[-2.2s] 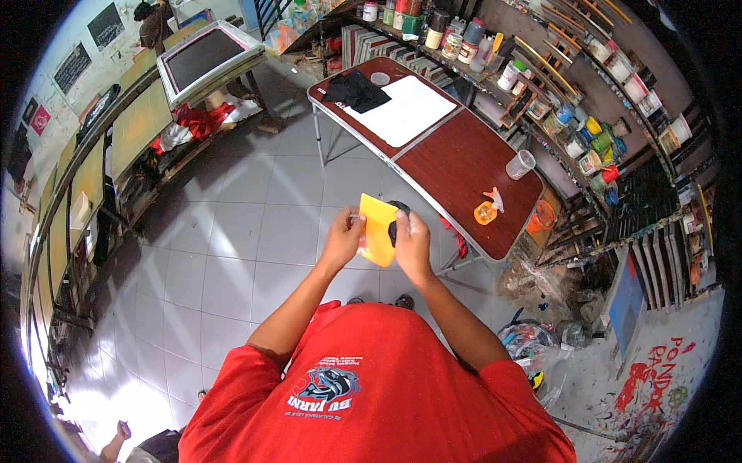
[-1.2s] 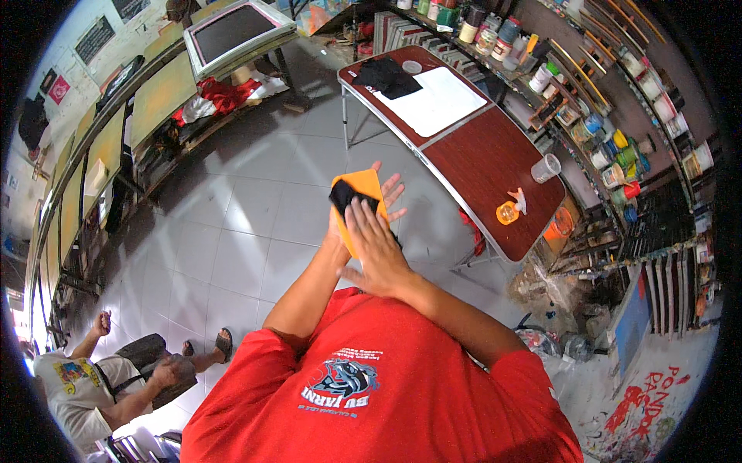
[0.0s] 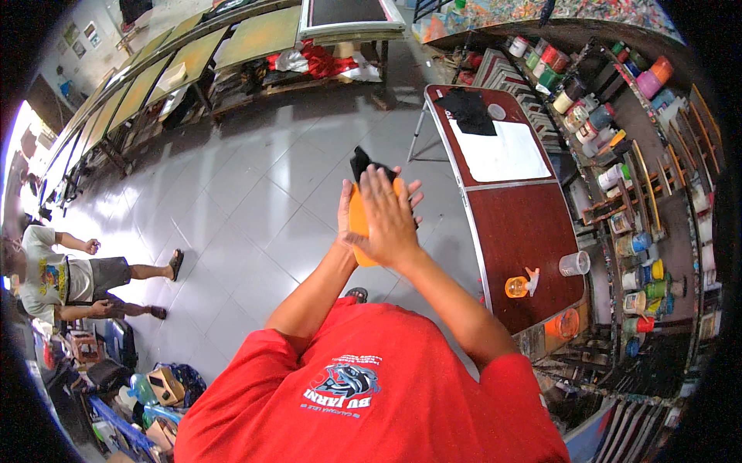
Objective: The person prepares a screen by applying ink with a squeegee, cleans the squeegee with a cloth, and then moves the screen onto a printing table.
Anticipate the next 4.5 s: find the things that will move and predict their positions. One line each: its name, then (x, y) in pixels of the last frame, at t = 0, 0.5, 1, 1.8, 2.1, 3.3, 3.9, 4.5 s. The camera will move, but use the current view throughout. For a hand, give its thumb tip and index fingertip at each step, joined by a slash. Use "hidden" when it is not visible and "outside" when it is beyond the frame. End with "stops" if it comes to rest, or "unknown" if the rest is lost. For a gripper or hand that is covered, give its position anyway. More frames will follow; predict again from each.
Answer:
orange plastic squeegee: (361, 218) (362, 252) (343, 260) (234, 205) (212, 193) (234, 152) (208, 182) (203, 214)
small black cloth: (366, 163) (343, 212) (326, 216) (225, 166) (202, 208) (256, 134) (189, 182) (179, 221)
left hand: (342, 180)/(395, 170) (338, 215)/(379, 194) (315, 225)/(362, 203) (206, 185)/(230, 162) (185, 195)/(199, 173) (216, 156)/(219, 154) (216, 188)/(208, 179) (204, 239)/(196, 221)
right hand: (340, 241)/(367, 180) (349, 276)/(356, 211) (336, 285)/(340, 220) (238, 220)/(235, 172) (224, 232)/(209, 207) (239, 122)/(240, 125) (208, 177)/(191, 172) (199, 234)/(178, 233)

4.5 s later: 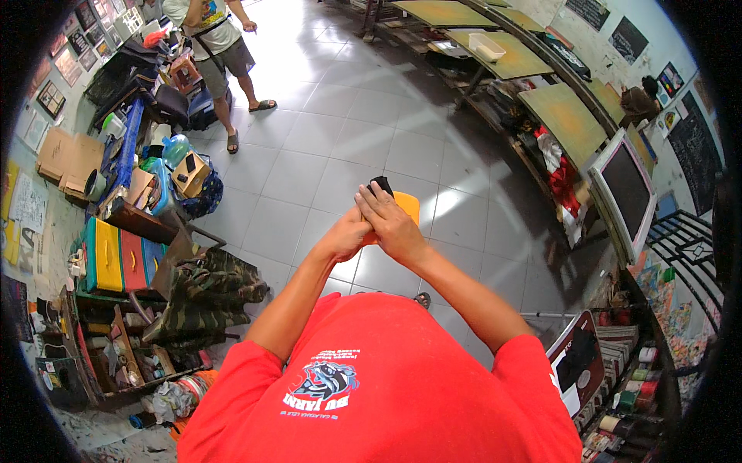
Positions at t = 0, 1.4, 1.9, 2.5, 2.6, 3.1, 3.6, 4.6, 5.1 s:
orange plastic squeegee: (401, 212) (337, 207) (345, 193) (392, 236) (412, 244) (524, 355) (533, 388) stops
small black cloth: (380, 186) (364, 176) (342, 210) (423, 269) (435, 283) (501, 368) (511, 398) (571, 258) (570, 251)
left hand: (375, 228)/(388, 203) (329, 220)/(334, 196) (331, 218)/(334, 198) (376, 243)/(385, 228) (393, 247)/(401, 234) (439, 234)/(448, 242) (543, 239)/(551, 260) (559, 219)/(581, 249) (569, 242)/(575, 259)
right hand: (378, 218)/(367, 193) (356, 226)/(365, 182) (351, 238)/(335, 219) (420, 245)/(420, 238) (438, 257)/(439, 250) (520, 369)/(518, 370) (522, 407)/(517, 405) (563, 276)/(568, 262) (574, 261)/(579, 249)

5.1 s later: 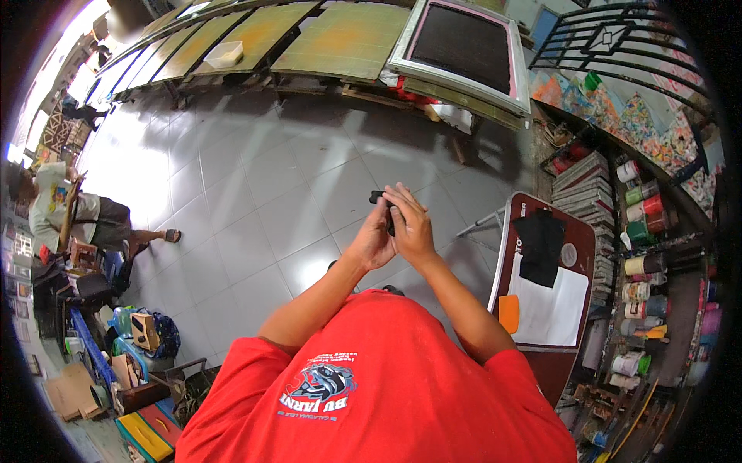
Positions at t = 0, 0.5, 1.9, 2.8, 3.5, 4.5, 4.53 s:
small black cloth: (383, 203) (366, 215) hidden outside (303, 449) hidden hidden
left hand: (372, 195)/(406, 198) (369, 226)/(372, 214) (251, 265)/(295, 268) (325, 325)/(321, 319) (431, 342)/(431, 340) (336, 341)/(338, 335) (333, 336)/(334, 330)
right hand: (395, 210)/(391, 192) (368, 209)/(385, 172) (280, 279)/(278, 278) outside (301, 455)/(307, 455) (368, 435)/(373, 431) (369, 435)/(375, 431)

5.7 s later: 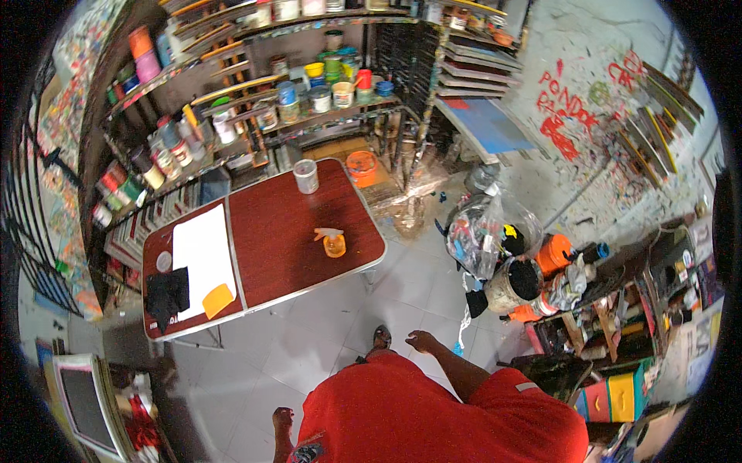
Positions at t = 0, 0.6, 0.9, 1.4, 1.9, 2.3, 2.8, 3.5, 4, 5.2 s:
blue printing screen: (489, 125) (489, 125) (489, 125) (489, 125) (489, 125) (489, 125) (490, 124) (471, 110) (461, 112) (468, 110)
left hand: (290, 410)/(292, 410) (298, 401)/(298, 401) (313, 396)/(311, 396) (379, 320)/(379, 323) (413, 234)/(413, 238) (468, 174)/(469, 179) (471, 166)/(468, 168) (435, 123)/(435, 128) (422, 122)/(420, 123) (430, 103)/(431, 104)
right hand: (405, 343)/(409, 338) (430, 361)/(434, 354) (440, 344)/(435, 341) (502, 301)/(498, 302) (530, 239)/(529, 239) (551, 184)/(546, 186) (542, 163)/(539, 166) (509, 128)/(507, 128) (499, 119)/(496, 120) (500, 102)/(500, 101)

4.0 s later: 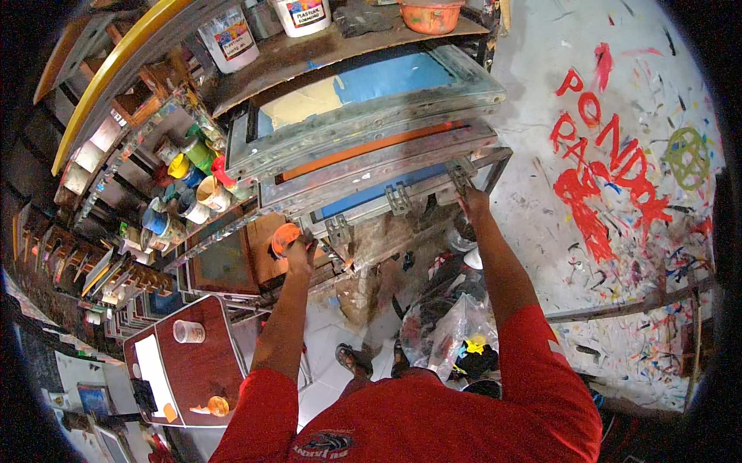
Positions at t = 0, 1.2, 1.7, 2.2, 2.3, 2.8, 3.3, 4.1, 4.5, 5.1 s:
green printing screen: hidden (390, 184) (397, 196) (406, 192) (391, 200) (416, 240) (427, 280) (432, 347) (412, 408) (340, 459)
left hand: (305, 234)/(304, 235) (295, 217)/(299, 218) (306, 258)/(311, 256) (297, 219)/(306, 225) (293, 230)/(300, 238) (323, 304)/(326, 304) (337, 355)/(342, 350) (341, 432)/(347, 428) outside/(330, 456) outside
right hand: (469, 185)/(463, 185) (474, 148)/(474, 143) (506, 181)/(502, 179) (492, 165)/(491, 157) (483, 168)/(485, 166) (537, 224)/(536, 235) (560, 284)/(558, 288) (570, 372)/(567, 375) (553, 438)/(553, 433) outside

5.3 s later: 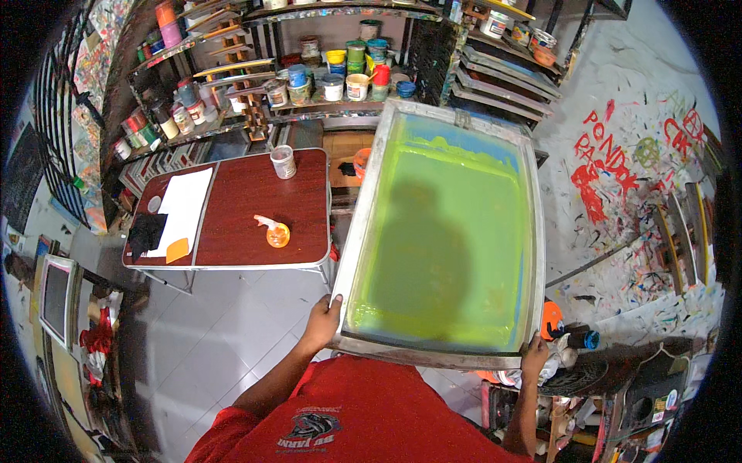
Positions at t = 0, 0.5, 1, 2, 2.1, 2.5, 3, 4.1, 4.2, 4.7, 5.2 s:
green printing screen: (446, 231) (339, 209) (231, 239) (137, 388) (129, 399) (102, 432) (78, 416) (58, 394) stops
left hand: (340, 297)/(340, 299) (279, 317)/(282, 317) (243, 351)/(247, 352) outside outside outside outside (91, 441)/(100, 443) (90, 439)/(99, 442) (85, 433)/(93, 441) unknown
right hand: (539, 334)/(531, 344) (505, 282)/(497, 289) (450, 237)/(449, 235) (255, 287)/(262, 285) (237, 301)/(245, 297) (146, 366)/(154, 366) (103, 363)/(107, 366) (83, 349)/(85, 351) (82, 348)/(84, 350) (81, 350)/(87, 347) (104, 358)/(110, 352)

